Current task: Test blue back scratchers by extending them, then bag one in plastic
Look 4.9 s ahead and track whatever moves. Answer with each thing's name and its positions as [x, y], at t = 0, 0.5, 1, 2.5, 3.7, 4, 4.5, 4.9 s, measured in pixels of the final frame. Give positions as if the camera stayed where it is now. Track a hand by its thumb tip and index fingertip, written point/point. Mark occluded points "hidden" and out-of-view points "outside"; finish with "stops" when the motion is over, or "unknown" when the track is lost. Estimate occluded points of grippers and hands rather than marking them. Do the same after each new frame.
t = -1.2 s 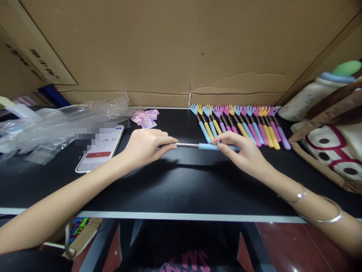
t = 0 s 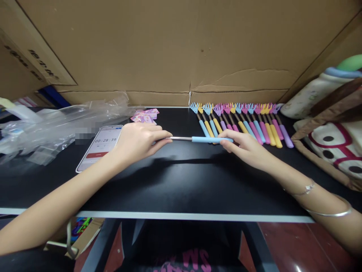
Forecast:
left hand: [171, 138]/[168, 136] [172, 140]/[169, 138] [174, 142]/[168, 141] [175, 141]/[173, 141] [171, 137]/[170, 134] [176, 145]/[174, 146] stops
right hand: [220, 141]/[218, 145] [221, 138]/[221, 146] [219, 139]/[223, 153] [215, 140]/[216, 148] [217, 142]/[219, 151] [214, 148]/[215, 153] [216, 150]/[219, 150] [217, 146]/[219, 150]

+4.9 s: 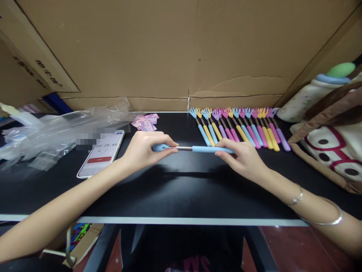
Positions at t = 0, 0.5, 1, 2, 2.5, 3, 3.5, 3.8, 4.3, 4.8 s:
blue telescopic back scratcher: [192, 149] [193, 147] [194, 143] [190, 143] [189, 147] [189, 148] [190, 147] [195, 142] [197, 141] [197, 144]
left hand: [177, 149]/[174, 148] [176, 147]/[174, 145] [174, 143]/[175, 142] [172, 143]/[171, 142] [171, 146]/[174, 144] [174, 147]/[175, 145] [175, 147]/[177, 144] [169, 142]/[172, 138] [169, 141]/[170, 136] [171, 146]/[170, 141]
right hand: [215, 150]/[217, 154] [214, 147]/[215, 153] [218, 145]/[219, 148] [217, 147]/[215, 145] [217, 150]/[212, 151] [216, 150]/[212, 153] [217, 149]/[213, 152] [225, 142]/[220, 149] [225, 141]/[224, 150] [222, 145]/[219, 148]

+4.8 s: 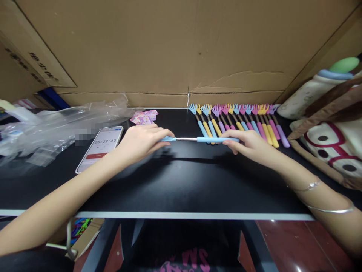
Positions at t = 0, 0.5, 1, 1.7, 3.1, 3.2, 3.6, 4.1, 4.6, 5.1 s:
blue telescopic back scratcher: [196, 140] [196, 149] [195, 152] [196, 155] [194, 154] stops
left hand: [171, 142]/[169, 137] [171, 152]/[171, 145] [166, 151]/[171, 147] [164, 159]/[166, 148] [162, 159]/[164, 150] [163, 159]/[164, 151] [161, 158]/[164, 151] stops
right hand: [222, 141]/[219, 144] [220, 150]/[221, 150] [219, 156]/[219, 152] [223, 158]/[222, 155] [226, 156]/[227, 154] stops

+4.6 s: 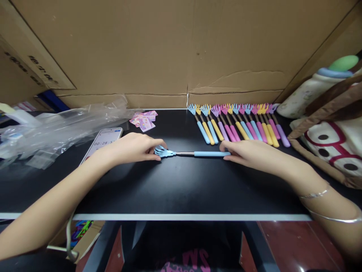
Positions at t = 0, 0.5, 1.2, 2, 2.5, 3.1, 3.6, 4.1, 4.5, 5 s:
blue telescopic back scratcher: [193, 153] [193, 154] [193, 153] [194, 153] [195, 152] [202, 154] [198, 160] [196, 154] [196, 145] [196, 140]
left hand: [161, 158]/[162, 152] [160, 158]/[163, 151] [160, 158]/[162, 151] [161, 157]/[163, 150] [160, 152]/[163, 144] [165, 158]/[171, 151] [170, 165]/[174, 150] [168, 154]/[175, 150] [174, 146]/[174, 145] [182, 140]/[172, 139]
right hand: [226, 156]/[227, 155] [226, 156]/[227, 155] [225, 157]/[227, 155] [226, 157]/[226, 155] [227, 149]/[226, 148] [214, 157]/[210, 155] [211, 160]/[209, 158] [210, 155]/[198, 152] [204, 146]/[194, 141] [195, 140]/[203, 141]

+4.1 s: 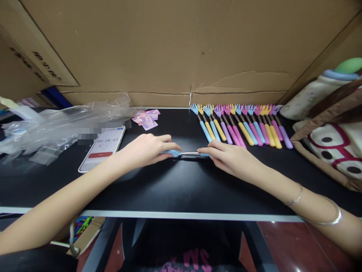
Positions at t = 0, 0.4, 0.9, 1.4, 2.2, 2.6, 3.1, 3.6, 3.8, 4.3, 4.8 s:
blue telescopic back scratcher: [199, 154] [200, 144] [200, 140] [207, 124] [210, 116] [211, 117] [209, 120] [205, 142] [206, 143] [206, 126] [203, 126]
left hand: [171, 153]/[178, 149] [178, 146]/[177, 144] [186, 139]/[176, 138] [151, 124]/[141, 125] [109, 111]/[107, 116] [116, 113]/[112, 114] [137, 115]/[132, 117] [193, 142]/[184, 145] [192, 142]/[184, 144] [129, 122]/[120, 126] [105, 123]/[95, 126]
right hand: [213, 155]/[200, 152] [208, 145]/[198, 140] [198, 140]/[206, 141] [245, 130]/[252, 127] [287, 121]/[294, 119] [293, 121]/[293, 119] [267, 125]/[269, 126] [204, 143]/[211, 146] [206, 144]/[209, 143] [267, 131]/[272, 132] [289, 131]/[288, 130]

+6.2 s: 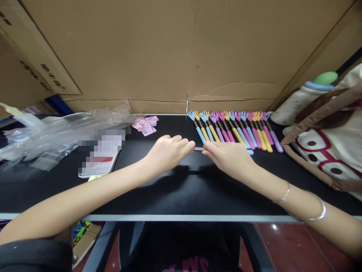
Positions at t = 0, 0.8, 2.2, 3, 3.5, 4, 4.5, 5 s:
blue telescopic back scratcher: [203, 149] [204, 132] [201, 151] [203, 131] [198, 126] [196, 135] [198, 134] [199, 131]
left hand: [191, 149]/[184, 151] [109, 123]/[101, 125] [181, 148]/[178, 152] [133, 127]/[122, 129] [92, 120]/[83, 125] [93, 130]/[90, 131] [102, 130]/[92, 132] [104, 126]/[95, 131]
right hand: [202, 151]/[209, 153] [280, 140]/[290, 140] [205, 150]/[212, 152] [255, 135]/[267, 139] [295, 131]/[305, 136] [292, 138]/[299, 142] [284, 141]/[287, 141] [277, 141]/[285, 141]

